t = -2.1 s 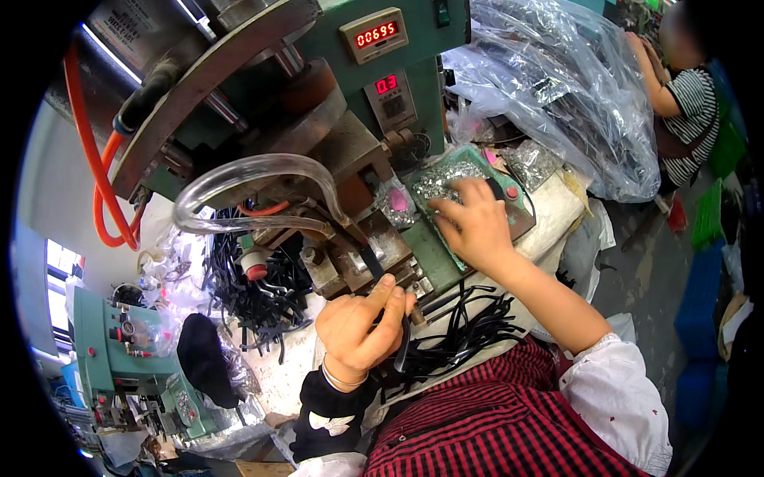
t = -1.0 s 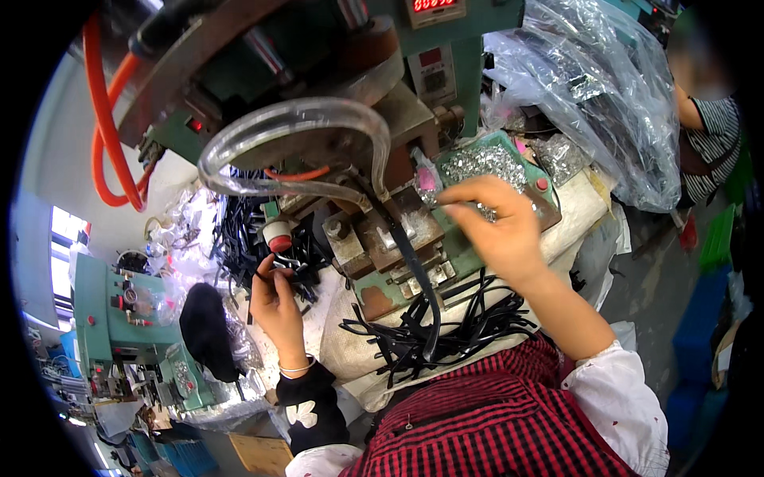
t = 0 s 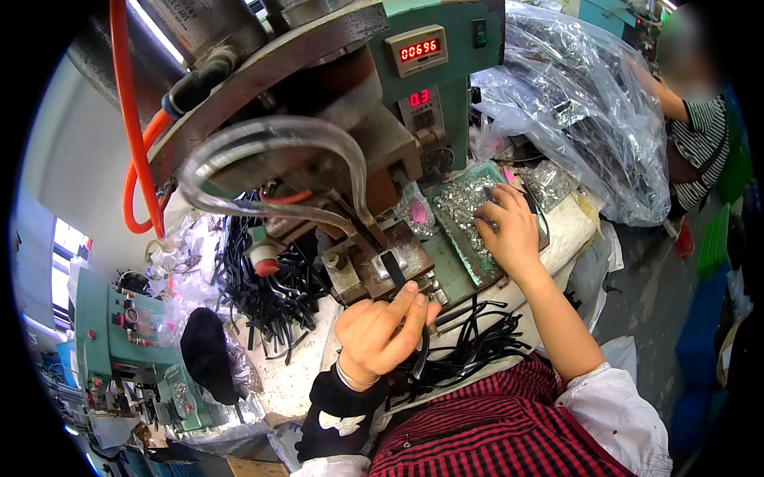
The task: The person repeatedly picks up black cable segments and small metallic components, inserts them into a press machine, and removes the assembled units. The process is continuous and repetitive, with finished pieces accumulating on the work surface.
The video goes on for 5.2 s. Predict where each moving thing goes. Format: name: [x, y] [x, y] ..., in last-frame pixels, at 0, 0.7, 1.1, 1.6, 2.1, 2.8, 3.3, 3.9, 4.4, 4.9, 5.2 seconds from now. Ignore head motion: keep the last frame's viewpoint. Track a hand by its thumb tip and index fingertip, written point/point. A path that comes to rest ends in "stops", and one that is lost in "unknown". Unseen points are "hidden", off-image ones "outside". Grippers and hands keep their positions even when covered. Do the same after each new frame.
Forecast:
black plastic strip: hidden hidden [276, 355] [274, 327] [346, 361] hidden hidden hidden hidden hidden [290, 382]
bunch of black plastic strips: [460, 352] [460, 352] [460, 352] [460, 352] [460, 352] [451, 353] [575, 290] [592, 299] [592, 299] hidden hidden
cream woven sack sheet: [466, 367] [466, 367] [466, 367] [466, 367] [466, 367] [476, 343] [474, 329] [499, 309] [498, 350] [442, 368] [442, 368]
left hand: [427, 302]/[424, 299] [251, 354]/[248, 350] [277, 346]/[268, 335] [270, 305]/[291, 296] [352, 368]/[345, 372] [420, 390]/[414, 389] [560, 338]/[554, 337] [575, 341]/[562, 345] [193, 342]/[205, 322] [155, 381]/[159, 348] [267, 373]/[277, 348]
right hand: [480, 221]/[483, 211] [485, 221]/[489, 212] [503, 220]/[506, 213] [394, 245]/[392, 218] [441, 247]/[435, 203] [533, 371]/[534, 370] [524, 374]/[524, 374] [527, 365]/[528, 365] [546, 325]/[539, 315] [460, 223]/[464, 225] [480, 208]/[489, 209]

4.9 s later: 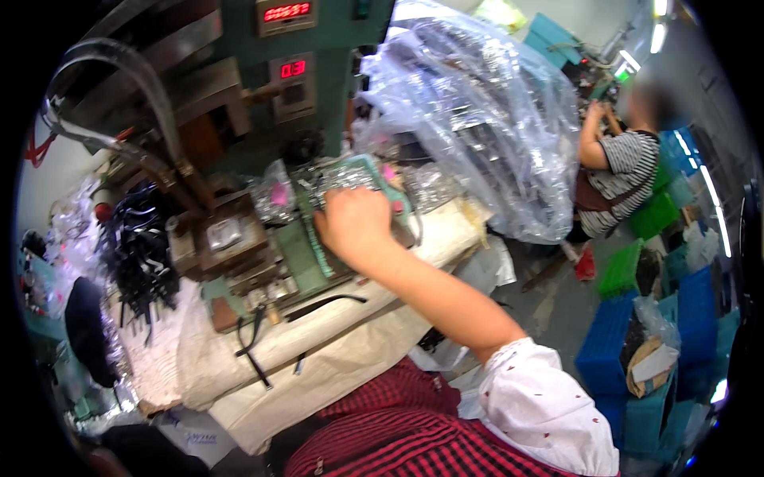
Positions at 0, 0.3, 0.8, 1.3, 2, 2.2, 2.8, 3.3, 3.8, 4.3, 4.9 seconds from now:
black plastic strip: hidden [137, 350] [251, 271] [242, 277] [244, 280] [244, 280] [244, 280] hidden hidden hidden hidden
black plastic strip: hidden hidden hidden hidden hidden hidden [155, 274] [99, 232] [135, 225] [195, 270] [192, 291]
right hand: [330, 211]/[334, 214] [351, 197]/[362, 200] [378, 237]/[387, 230] [370, 195]/[372, 194] [358, 204]/[360, 197] [351, 197]/[353, 189] [268, 204]/[265, 191] [229, 227]/[247, 162] [235, 226]/[245, 168] [250, 216]/[244, 185] [276, 245]/[260, 216]

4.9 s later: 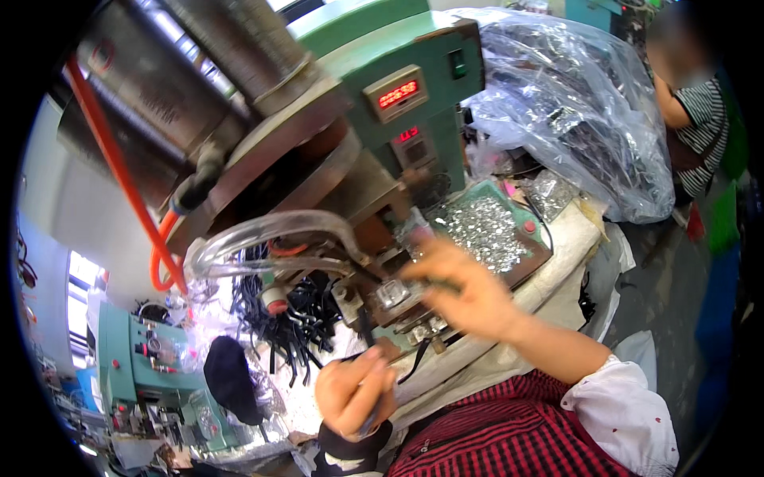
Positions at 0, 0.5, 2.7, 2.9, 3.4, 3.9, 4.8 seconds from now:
black plastic strip: [371, 352] [421, 330] hidden hidden hidden hidden hidden
left hand: [398, 367]/[383, 367] [434, 327]/[433, 327] [431, 324]/[423, 323] [430, 319]/[426, 320] [331, 375]/[326, 368] [280, 361]/[276, 364] [276, 333]/[286, 326]
right hand: [431, 291]/[411, 270] [496, 229]/[498, 224] [482, 247]/[484, 232] [486, 240]/[491, 232] [490, 229]/[488, 225] [494, 229]/[495, 222] [399, 304]/[388, 261]

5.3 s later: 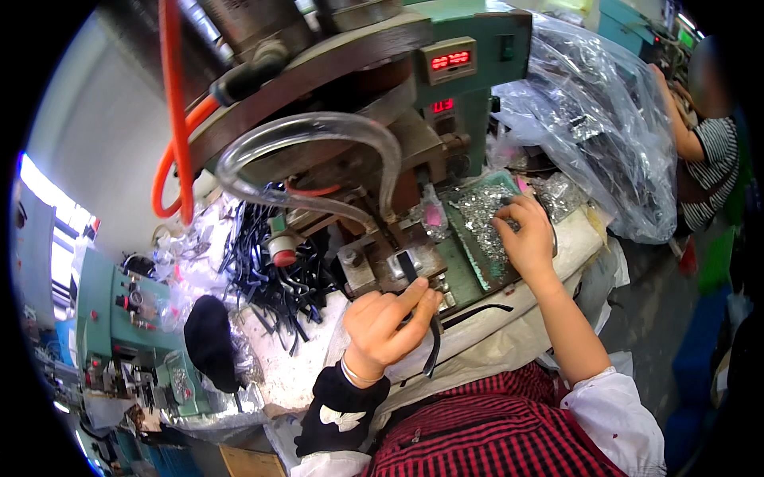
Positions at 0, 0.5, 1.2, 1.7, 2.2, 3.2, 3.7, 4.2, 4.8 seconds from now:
black plastic strip: hidden hidden [296, 333] [302, 315] [431, 307] [429, 307] [429, 307] hidden hidden
black plastic strip: hidden hidden hidden hidden hidden hidden [288, 307] [347, 338] [432, 309]
left hand: [430, 296]/[433, 297] [312, 349]/[312, 345] [300, 323]/[298, 320] [286, 300]/[288, 290] [442, 307]/[442, 303] [261, 314]/[254, 320] [299, 308]/[299, 307] [361, 338]/[355, 342] [438, 302]/[437, 301]
right hand: [498, 221]/[505, 216] [530, 224]/[530, 214] [496, 245]/[489, 230] [405, 251]/[402, 209] [478, 233]/[478, 215] [480, 217]/[479, 209] [446, 248]/[443, 234] [412, 264]/[414, 223] [497, 233]/[499, 227]

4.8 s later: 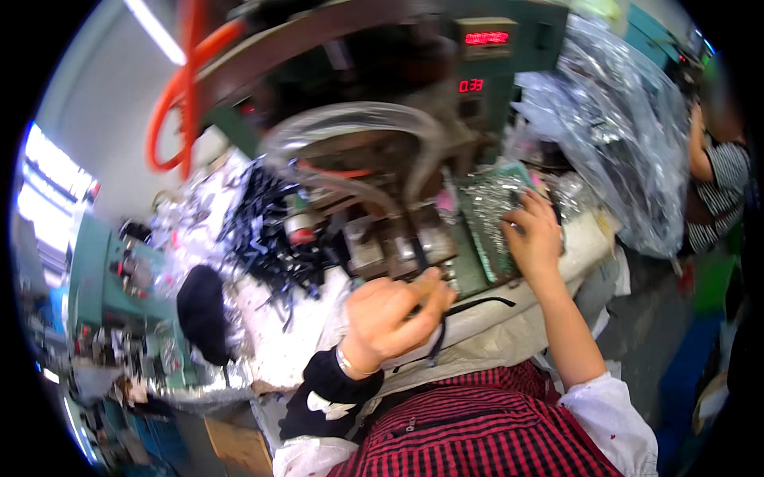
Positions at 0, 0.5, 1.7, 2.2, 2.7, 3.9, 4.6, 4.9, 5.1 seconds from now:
black plastic strip: hidden hidden [360, 323] [449, 288] [439, 294] [439, 294] hidden hidden hidden
black plastic strip: hidden hidden hidden hidden hidden [264, 243] [432, 293] [433, 298] [440, 295]
left hand: [444, 289]/[445, 289] [261, 312]/[265, 303] [384, 336]/[374, 328] [457, 300]/[451, 293] [273, 303]/[269, 298] [271, 234]/[277, 219] [444, 310]/[447, 304] [434, 325]/[445, 319] outside
right hand: [507, 224]/[509, 218] [507, 217]/[510, 207] [425, 251]/[433, 204] [510, 224]/[514, 217] [511, 222]/[515, 218] [413, 235]/[414, 203] [512, 213]/[519, 205] [490, 216]/[490, 206] [509, 200]/[510, 193]

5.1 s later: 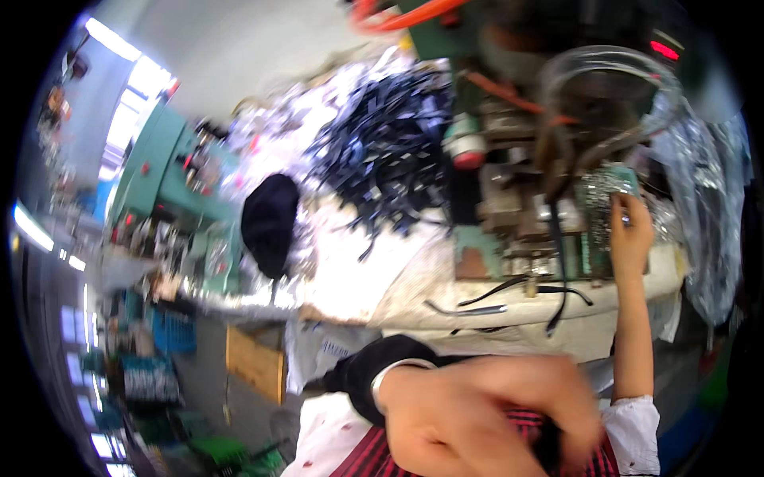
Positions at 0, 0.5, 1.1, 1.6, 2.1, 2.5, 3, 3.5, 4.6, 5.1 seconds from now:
black plastic strip: hidden [412, 215] [409, 199] [525, 260] [555, 265] [559, 267] [559, 267] [559, 267] hidden hidden
black plastic strip: hidden hidden hidden hidden hidden hidden hidden [375, 200] [543, 270] [530, 268]
left hand: outside [410, 214]/[418, 195] [409, 190]/[409, 186] [535, 259]/[541, 248] [560, 272]/[567, 266] [356, 231]/[362, 222] [387, 196]/[400, 181] [415, 192]/[417, 182] [555, 282]/[566, 271] [379, 205]/[385, 196]
right hand: [618, 201]/[619, 195] [626, 232]/[628, 223] [557, 197]/[567, 169] [593, 217]/[600, 194] [598, 217]/[612, 212] [616, 215]/[621, 216] [622, 239]/[625, 237] [554, 204]/[560, 196] [623, 214]/[625, 210] [612, 204]/[612, 195]

